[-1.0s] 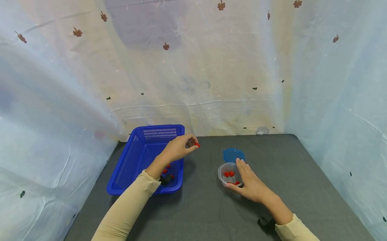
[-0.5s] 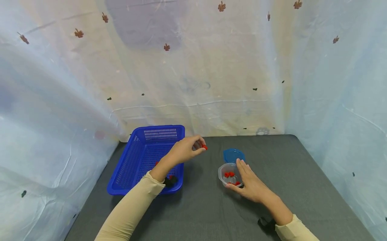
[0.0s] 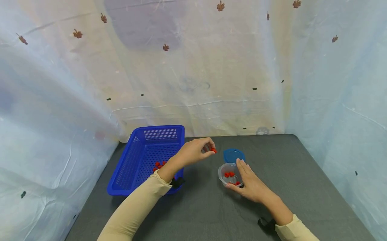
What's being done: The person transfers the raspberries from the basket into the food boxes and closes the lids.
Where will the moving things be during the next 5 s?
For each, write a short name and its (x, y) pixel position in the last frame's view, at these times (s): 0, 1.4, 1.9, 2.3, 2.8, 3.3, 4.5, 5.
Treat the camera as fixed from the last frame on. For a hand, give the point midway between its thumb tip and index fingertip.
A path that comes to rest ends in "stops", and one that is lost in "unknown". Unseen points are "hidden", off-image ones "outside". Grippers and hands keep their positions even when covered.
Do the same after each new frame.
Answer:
red raspberry: (215, 151) (228, 171) stops
left hand: (212, 153) (222, 163) (207, 152) (193, 145) (175, 142) (163, 145) (154, 163) (153, 165)

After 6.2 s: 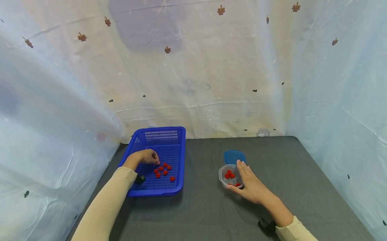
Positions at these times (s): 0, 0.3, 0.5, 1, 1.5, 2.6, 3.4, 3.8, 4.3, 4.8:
red raspberry: (158, 163) (159, 161) (160, 158) (164, 151) (171, 147) (198, 154) (218, 162) (223, 172) (230, 180) (230, 180)
left hand: (154, 164) (155, 162) (157, 159) (161, 153) (169, 151) (197, 157) (216, 165) (221, 167) (209, 159) (195, 154)

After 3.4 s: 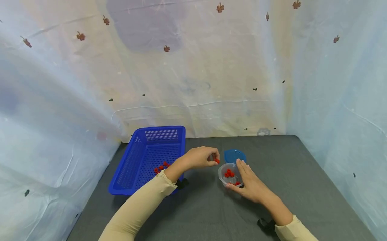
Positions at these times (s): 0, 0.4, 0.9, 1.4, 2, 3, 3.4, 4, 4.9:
red raspberry: (218, 161) (223, 171) (230, 179) stops
left hand: (216, 164) (221, 166) (209, 158) (194, 153) (176, 148) (164, 156) (162, 163) stops

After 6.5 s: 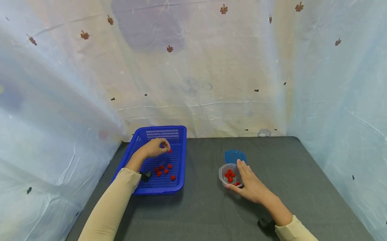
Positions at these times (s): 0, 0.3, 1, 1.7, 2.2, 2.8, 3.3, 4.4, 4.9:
red raspberry: (170, 151) (173, 148) (189, 152) (205, 156) (217, 161) (224, 166) (227, 181) stops
left hand: (166, 151) (170, 149) (186, 153) (203, 157) (214, 161) (223, 167) (223, 168) (189, 154) (173, 153)

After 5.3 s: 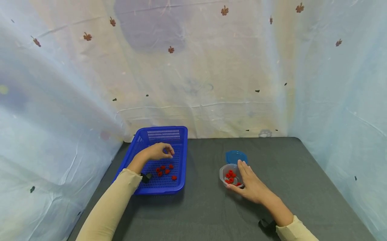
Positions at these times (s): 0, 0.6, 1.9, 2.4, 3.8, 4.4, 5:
red raspberry: (171, 167) (171, 167) (172, 167) (171, 165) (180, 146) (192, 150) (208, 156)
left hand: (170, 157) (167, 165) (167, 167) (167, 166) (177, 149) (189, 152) (206, 157)

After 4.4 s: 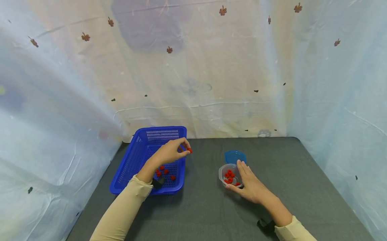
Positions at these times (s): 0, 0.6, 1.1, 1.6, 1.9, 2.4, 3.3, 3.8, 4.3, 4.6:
red raspberry: (190, 151) (206, 156) (217, 159) (222, 164) (225, 179) stops
left hand: (187, 152) (204, 157) (215, 161) (220, 166) (219, 165) (197, 154) (169, 151) (161, 160) (159, 166) (159, 168)

